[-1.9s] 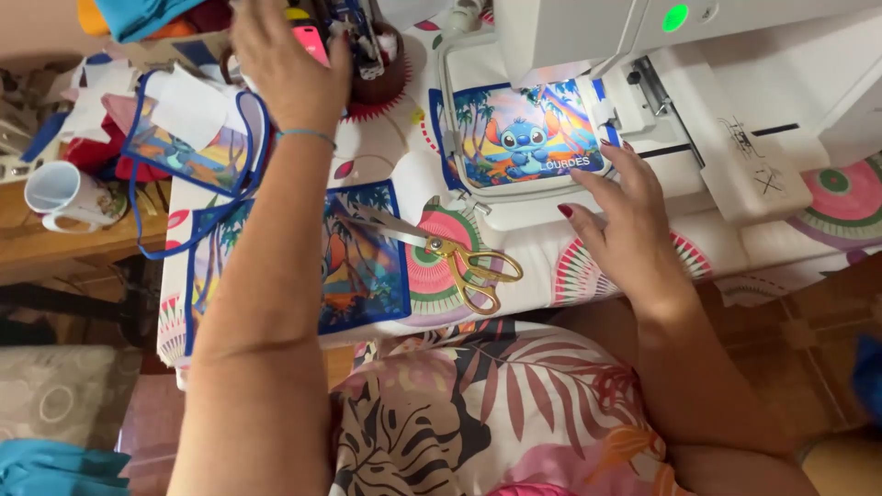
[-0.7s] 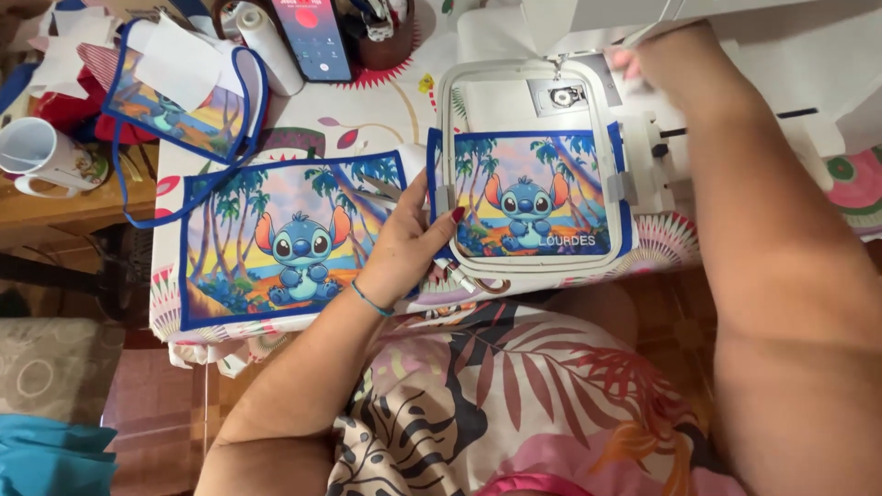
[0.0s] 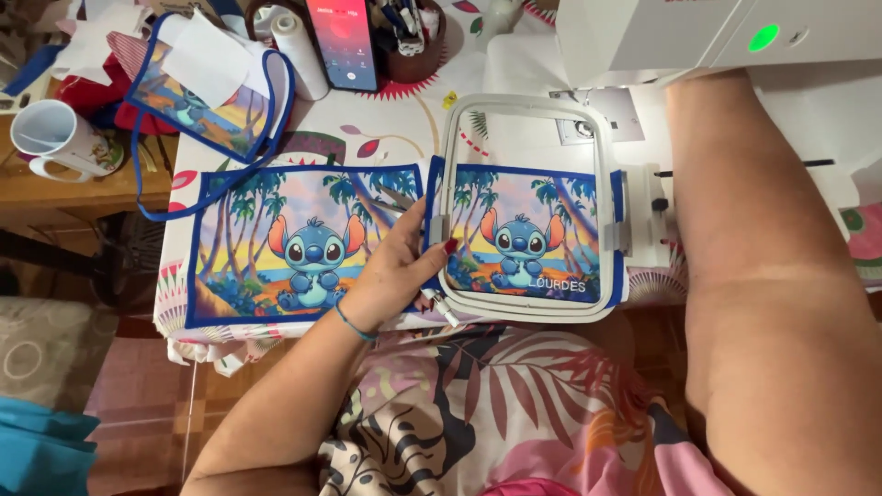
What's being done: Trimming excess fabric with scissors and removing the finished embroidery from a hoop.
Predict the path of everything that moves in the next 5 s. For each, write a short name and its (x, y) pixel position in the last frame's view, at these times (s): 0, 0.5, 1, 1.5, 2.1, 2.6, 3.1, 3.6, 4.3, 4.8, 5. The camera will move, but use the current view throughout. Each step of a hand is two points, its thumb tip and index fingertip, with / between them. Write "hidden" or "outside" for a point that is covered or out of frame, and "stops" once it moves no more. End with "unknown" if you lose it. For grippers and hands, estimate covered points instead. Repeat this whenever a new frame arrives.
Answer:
blue-edged Stitch fabric embroidered LOURDES: (524, 234) (525, 251) (588, 235) (457, 137) (332, 194) (388, 142) (383, 225) (343, 247) (349, 243) stops
outer embroidery hoop with bracket: (529, 212) (523, 226) (594, 188) (447, 122) (322, 162) (382, 129) (359, 199) (321, 225) (330, 222) (343, 228) (343, 228)
inner embroidery hoop ring: (528, 205) (524, 219) (593, 181) (451, 116) (327, 155) (389, 122) (369, 193) (335, 219) (342, 216) (373, 215) (371, 214)
white stabilizer sheet: hidden hidden hidden hidden hidden (248, 143) (259, 198) stops
small grey hoop clip: (616, 236) (607, 257) (702, 240) (582, 121) (453, 198) (465, 159) (454, 217) (415, 237) (421, 182) (425, 145) (427, 131)
small grey hoop clip: (438, 230) (435, 246) (474, 250) (303, 130) (176, 175) (289, 111) (276, 242) (252, 254) hidden hidden hidden
left hand: (449, 243)/(441, 192) (445, 262)/(431, 210) (405, 266)/(413, 225) (321, 186)/(327, 217) (327, 164)/(313, 166) (303, 177)/(305, 173) (247, 331)/(248, 342) (283, 266)/(238, 272) (262, 239)/(253, 267) (258, 208)/(245, 246) (355, 127)/(332, 151)

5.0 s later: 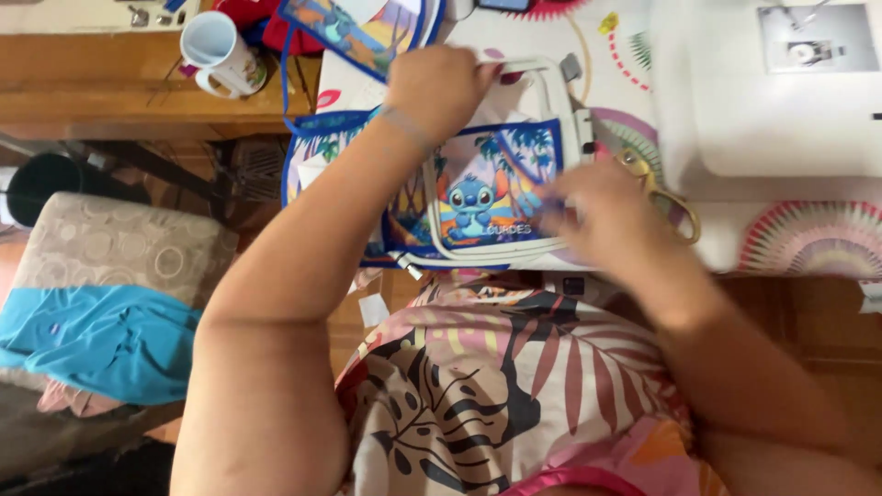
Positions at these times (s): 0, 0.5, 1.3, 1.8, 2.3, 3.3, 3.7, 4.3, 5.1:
blue-edged Stitch fabric embroidered LOURDES: (480, 190) (480, 190) (465, 201) (469, 196) (478, 196) (474, 180) (472, 178) (472, 186) (478, 192)
gold-handled scissors: (637, 165) (637, 165) (637, 165) (637, 165) (637, 165) (640, 164) (683, 212) (664, 298) (616, 260)
inner embroidery hoop ring: (503, 158) (508, 164) (820, 149) (843, 81) (694, 128) stops
left hand: (493, 63)/(462, 90) (522, 91)/(490, 76) (406, 240)/(402, 193) (407, 237)/(402, 193) (432, 272)/(432, 218) (511, 233)/(527, 215) (515, 217)/(508, 220) (499, 197)/(522, 214) (513, 195)/(513, 201)
right hand: (552, 211)/(547, 202) (541, 250)/(541, 241) (781, 263)/(780, 245) outside/(863, 162) (573, 257)/(556, 230) (678, 241)/(676, 219) (700, 286)/(715, 234) (698, 373)/(703, 294) (641, 328)/(648, 259)

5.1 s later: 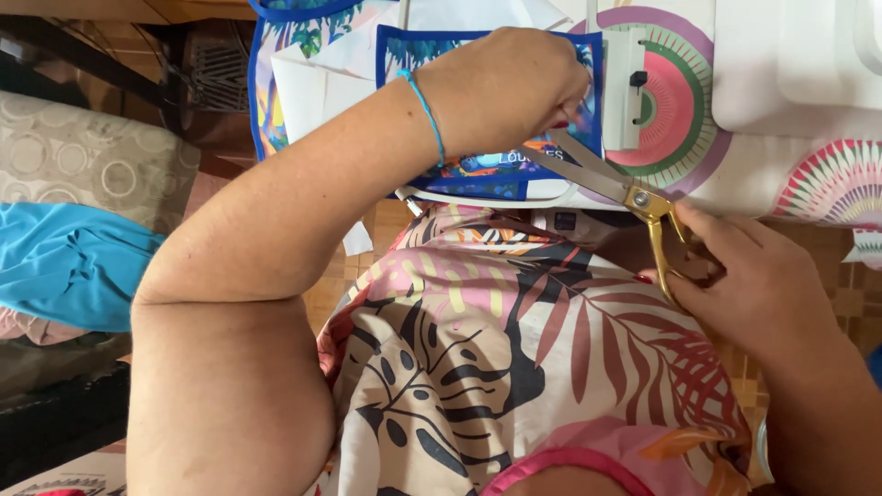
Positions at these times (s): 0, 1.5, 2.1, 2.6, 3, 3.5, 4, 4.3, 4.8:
blue-edged Stitch fabric embroidered LOURDES: (489, 110) (495, 116) (497, 114) (578, 64) (548, 108) (627, 92) (615, 101) (617, 106) (597, 65)
gold-handled scissors: (642, 200) (709, 171) (716, 200) (719, 210) (705, 224) (640, 237) (667, 236) (636, 285) (655, 262)
white stabilizer sheet: (338, 76) (338, 76) (387, 117) (455, 103) (465, 63) (519, 111) (468, 56) (481, 59) (500, 91)
left hand: (534, 117)/(535, 124) (440, 8)/outside (507, 62)/(499, 65) (586, 6)/outside (493, 94)/(497, 18) outside/(626, 4) (563, 134)/(552, 68) (580, 110)/(562, 87) (557, 95)/(548, 84)
right hand: (658, 275)/(679, 200) (695, 241)/(720, 186) (697, 285)/(726, 216) (692, 284)/(727, 220) (693, 296)/(717, 239) (657, 321)/(651, 249) (678, 304)/(679, 253) (657, 365)/(650, 296) (671, 334)/(672, 275)

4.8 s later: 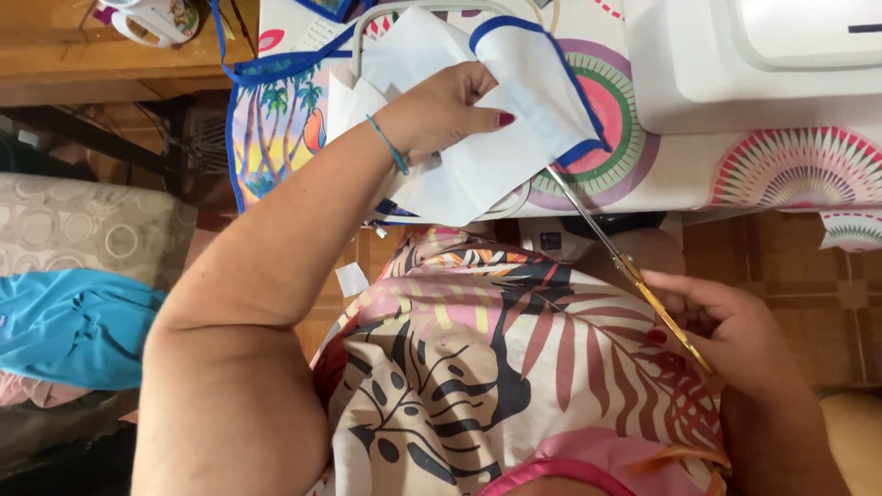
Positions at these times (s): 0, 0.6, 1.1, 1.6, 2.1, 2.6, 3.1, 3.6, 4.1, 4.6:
blue-edged Stitch fabric embroidered LOURDES: (540, 90) (559, 102) (542, 96) (544, 112) (547, 116) (549, 118) (539, 118) (537, 116) (539, 113) (545, 100)
gold-handled scissors: (624, 265) (641, 288) (614, 244) (601, 242) (593, 234) (592, 234) (589, 234) (575, 210) (547, 186) (574, 183)
white stabilizer sheet: (434, 117) (436, 115) (437, 129) (434, 130) (433, 128) (433, 123) (428, 124) (424, 126) (425, 129) (312, 136)
left hand: (510, 120)/(500, 111) (530, 114)/(514, 91) (535, 139)/(541, 126) (526, 165)/(518, 165) (524, 169)/(528, 158) (522, 171)/(526, 158) (519, 171)/(524, 155) (512, 165)/(521, 149) (494, 141)/(504, 153) (490, 126)/(475, 46)
right hand: (651, 334)/(646, 276) (691, 340)/(654, 296) (643, 322)/(630, 262) (639, 318)/(620, 260) (626, 308)/(608, 245) (629, 314)/(609, 247) (623, 309)/(608, 245) (614, 286)/(596, 220) (585, 252)/(570, 193) (600, 251)/(584, 191)

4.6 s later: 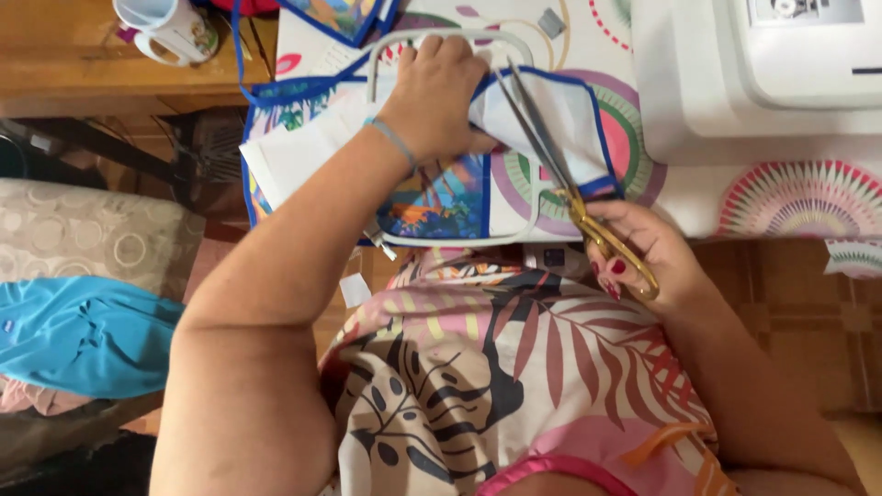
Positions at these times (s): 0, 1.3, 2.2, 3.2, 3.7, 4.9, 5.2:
blue-edged Stitch fabric embroidered LOURDES: (549, 124) (469, 144) (456, 146) (451, 159) (451, 173) (489, 236) (498, 228)
gold-handled scissors: (575, 204) (525, 24) outside (500, 30) (514, 43) (563, 62) (584, 65)
white stabilizer sheet: (324, 152) (351, 143) stops
left hand: (495, 147)/(482, 72) (482, 112)/(492, 64) (411, 239)/(358, 192) (312, 145)/(292, 206) (444, 240)/(420, 144) (485, 250)/(494, 196) (491, 229)/(492, 179)
right hand: (599, 270)/(585, 212) (512, 123)/(538, 45) (514, 92)/(547, 26) (485, 114)/(509, 61) (495, 125)/(519, 73) (542, 152)/(542, 95) (551, 149)/(558, 94)

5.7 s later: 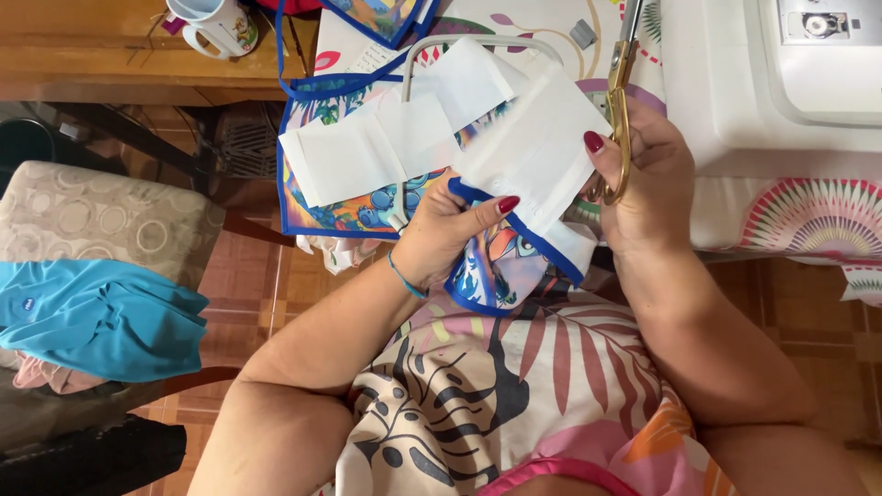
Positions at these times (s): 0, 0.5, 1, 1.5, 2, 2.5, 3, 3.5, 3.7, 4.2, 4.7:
blue-edged Stitch fabric embroidered LOURDES: (521, 220) (521, 213) (497, 199) (501, 223) (501, 226) (500, 224) (503, 226) (502, 229) stops
gold-handled scissors: (620, 66) (613, 68) (623, 218) (593, 225) (586, 231) (587, 228) (591, 231) (592, 230) (591, 229) (587, 230) (583, 227)
left hand: (510, 204)/(494, 212) (505, 182)/(512, 169) (462, 152)/(475, 168) (484, 184)/(473, 199) (485, 185)/(490, 179) (477, 185)/(486, 164) (465, 175)/(470, 143) (465, 163)/(471, 157) (472, 170)/(478, 152) (468, 164)/(472, 162) (475, 172)/(477, 161)
right hand: (588, 142)/(600, 96) (586, 139)/(607, 108) (638, 302)/(636, 223) (601, 300)/(628, 222) (603, 301)/(614, 229) (601, 308)/(618, 228) (604, 310)/(620, 233) (603, 307)/(620, 230) (602, 306)/(619, 230) (596, 302)/(619, 230) (594, 294)/(612, 230)

